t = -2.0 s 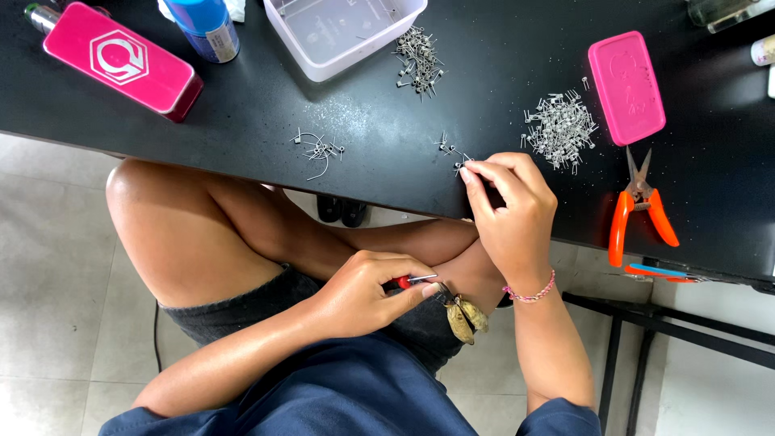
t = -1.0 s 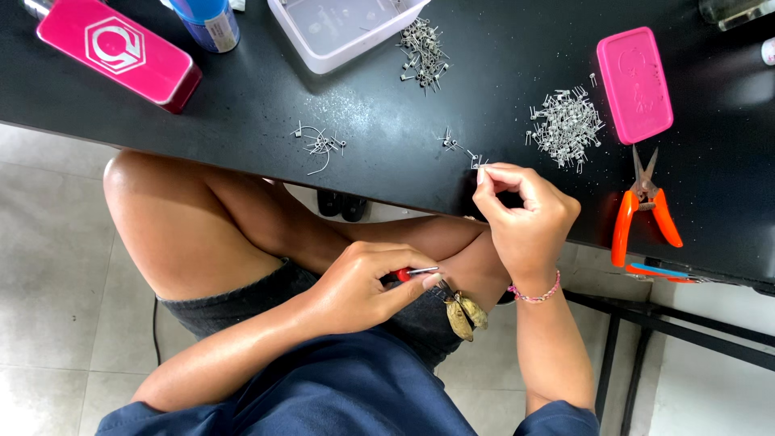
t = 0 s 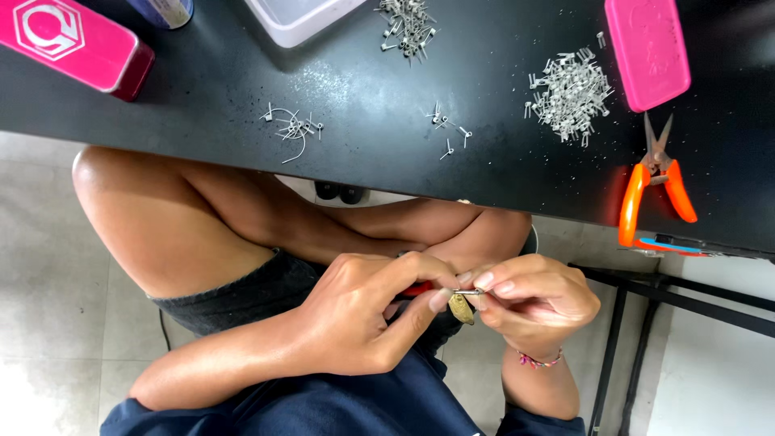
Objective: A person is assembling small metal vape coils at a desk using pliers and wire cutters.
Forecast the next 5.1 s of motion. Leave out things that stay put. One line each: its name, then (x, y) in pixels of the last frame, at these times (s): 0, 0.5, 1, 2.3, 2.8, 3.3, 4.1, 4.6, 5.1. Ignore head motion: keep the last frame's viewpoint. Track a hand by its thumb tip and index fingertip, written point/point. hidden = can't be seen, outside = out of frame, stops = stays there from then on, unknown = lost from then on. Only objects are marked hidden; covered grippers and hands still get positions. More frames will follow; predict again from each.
red-handled coil rod: (426, 288) (419, 289) (412, 252) (409, 248) (413, 244) (409, 261) stops
pliers with yellowish wrapped handles: (461, 306) (461, 306) (461, 300) (475, 291) (465, 298) (475, 303) stops
small metal wire coil: (480, 292) (467, 291) (460, 253) (458, 241) (449, 238) (457, 257) stops
left hand: (442, 294)/(452, 284) (452, 294)/(452, 279) (451, 248)/(451, 271) (444, 242)/(448, 245) (412, 239)/(447, 233) (438, 259)/(446, 264) (439, 263)/(456, 257) (439, 255)/(450, 264) (442, 256)/(451, 266)
right hand: (474, 298)/(498, 287) (461, 300)/(487, 294) (442, 295)/(460, 277) (477, 304)/(491, 298) (466, 304)/(480, 298) (484, 311)/(497, 298) (479, 318)/(494, 309) stops

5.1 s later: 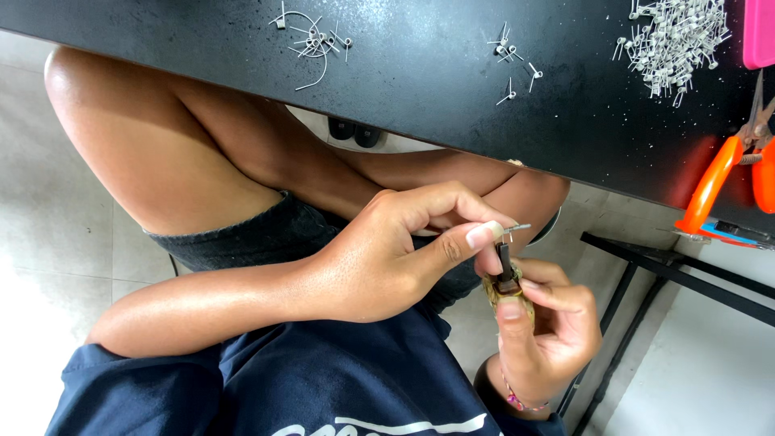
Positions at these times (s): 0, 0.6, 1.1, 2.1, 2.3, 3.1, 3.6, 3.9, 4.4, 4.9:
red-handled coil rod: (451, 234) (469, 218) (471, 225) (466, 250) (474, 248) (472, 241) (467, 233) (474, 240) (469, 229) (469, 237)
small metal wire coil: (507, 231) (512, 215) (519, 227) (519, 252) (521, 252) (512, 239) (502, 227) (513, 237) (504, 226) (518, 238)
left hand: (492, 234)/(499, 245) (484, 209)/(512, 197) (500, 223)/(508, 212) (492, 266)/(503, 221) (494, 255)/(514, 237) (480, 236)/(504, 237) (485, 222)/(508, 235) (492, 240)/(501, 226) (485, 220)/(506, 235) (496, 238)/(514, 227)
right hand: (509, 306)/(528, 294) (508, 298)/(534, 304) (511, 306)/(536, 308) (516, 311)/(543, 306) (518, 311)/(545, 305) (513, 298)/(536, 292) (510, 289)/(532, 285) (512, 298)/(535, 292) (511, 288)/(534, 288) (514, 301)/(538, 298)

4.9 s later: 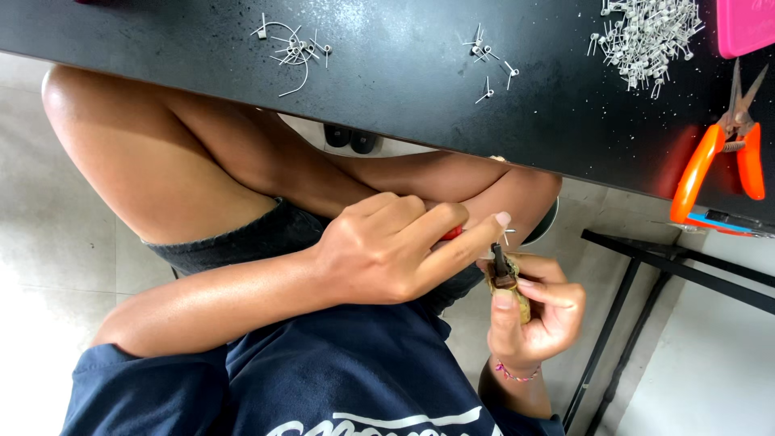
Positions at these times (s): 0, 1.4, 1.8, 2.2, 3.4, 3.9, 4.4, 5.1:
red-handled coil rod: (453, 233) (456, 249) (449, 284) (442, 324) (441, 300) (431, 307) (440, 272) (442, 257)
pliers with yellowish wrapped handles: (505, 280) (507, 307) (515, 314) (508, 343) (514, 334) (506, 323) (502, 331) (493, 320)
small metal wire coil: (504, 233) (508, 255) (505, 297) (474, 351) (472, 336) (483, 350) (508, 292) (522, 267)
left hand: (479, 232)/(496, 220) (483, 247)/(487, 251) (485, 296)/(493, 284) (457, 328)/(464, 329) (456, 320)/(466, 326) (470, 338)/(464, 334) (485, 287)/(482, 292) (491, 264)/(476, 262)
right hand: (503, 295)/(529, 291) (520, 319)/(534, 313) (535, 327)/(540, 309) (520, 368)/(534, 339) (515, 358)/(533, 337) (513, 340)/(528, 322) (507, 352)/(530, 339) (496, 338)/(521, 328)

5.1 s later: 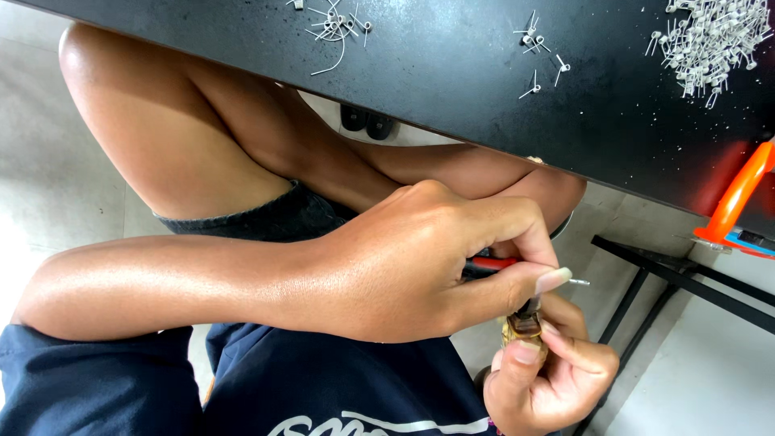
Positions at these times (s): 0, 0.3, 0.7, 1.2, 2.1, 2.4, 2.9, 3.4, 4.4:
red-handled coil rod: (492, 265) (490, 265) (496, 267) (496, 287) (468, 320) (490, 336) (481, 328) (486, 313) (501, 273)
pliers with yellowish wrapped handles: (524, 329) (521, 329) (533, 326) (533, 347) (531, 435) (544, 429) (551, 419) (555, 384) (513, 260)
small metal wire coil: (569, 281) (565, 282) (567, 282) (576, 317) hidden hidden hidden hidden hidden
left hand: (548, 278)/(528, 274) (545, 278)/(527, 273) (550, 282)/(535, 284) (550, 306)/(536, 309) (474, 399)/(457, 342) (521, 396)/(540, 375) (507, 379)/(522, 374) (509, 368)/(540, 358) (556, 302)/(562, 296)
right hand: (528, 350)/(553, 340) (525, 350)/(552, 342) (539, 343)/(563, 337) (550, 357)/(560, 340) (496, 397)/outside (513, 382)/(564, 430) (516, 405)/(560, 414) (517, 373)/(556, 367) (727, 232)/(736, 221)

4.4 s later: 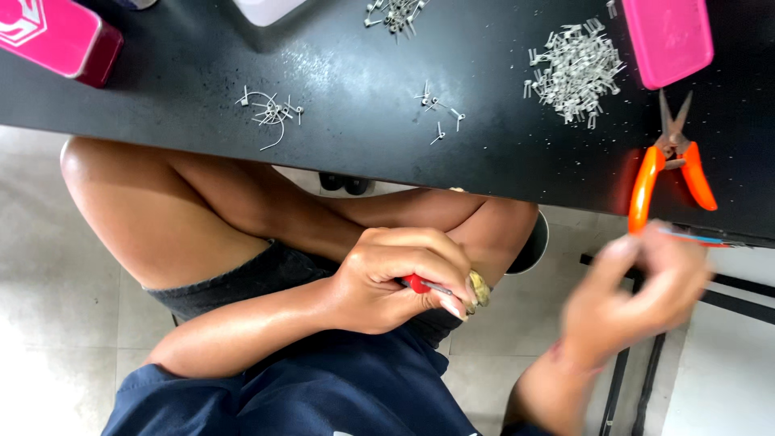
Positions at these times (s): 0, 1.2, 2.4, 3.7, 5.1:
red-handled coil rod: (419, 283) (501, 193) (455, 174) (407, 269) (403, 276)
orange-handled wire cutters: (672, 156) (531, 244) (658, 196) (663, 166) (663, 166)
left hand: (465, 300)/(469, 295) (544, 186)/(552, 194) (430, 162)/(446, 173) (426, 281)/(431, 277) (424, 290)/(433, 286)
right hand: (616, 226)/(624, 217) (525, 287)/(551, 242) (639, 201)/(722, 180) (485, 168)/(476, 156) (459, 141)/(453, 136)

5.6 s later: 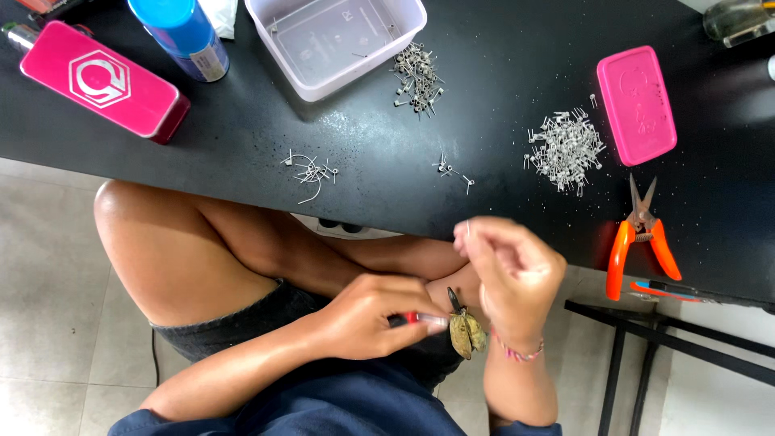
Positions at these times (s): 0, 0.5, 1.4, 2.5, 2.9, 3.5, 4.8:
red-handled coil rod: (411, 317) (434, 326) (428, 296) (431, 288) (432, 286) (432, 284) (439, 299)
pliers with yellowish wrapped handles: (464, 327) (464, 327) (464, 327) (496, 335) (493, 335) (484, 337) (485, 347)
small metal wire coil: (466, 229) (489, 320) (475, 298) (484, 285) (482, 283) (469, 279) (482, 299)
left hand: (439, 328)/(446, 325) (452, 327)/(455, 317) (468, 301)/(468, 300) (470, 285)/(470, 287) (470, 284)/(469, 287) (438, 276)/(463, 263) (460, 296)/(469, 305)
right hand: (465, 230)/(465, 232) (483, 329)/(502, 324) (469, 311)/(486, 294) (501, 348)/(516, 340) (493, 345)/(508, 344) (488, 347)/(503, 345) (497, 357)/(509, 349)

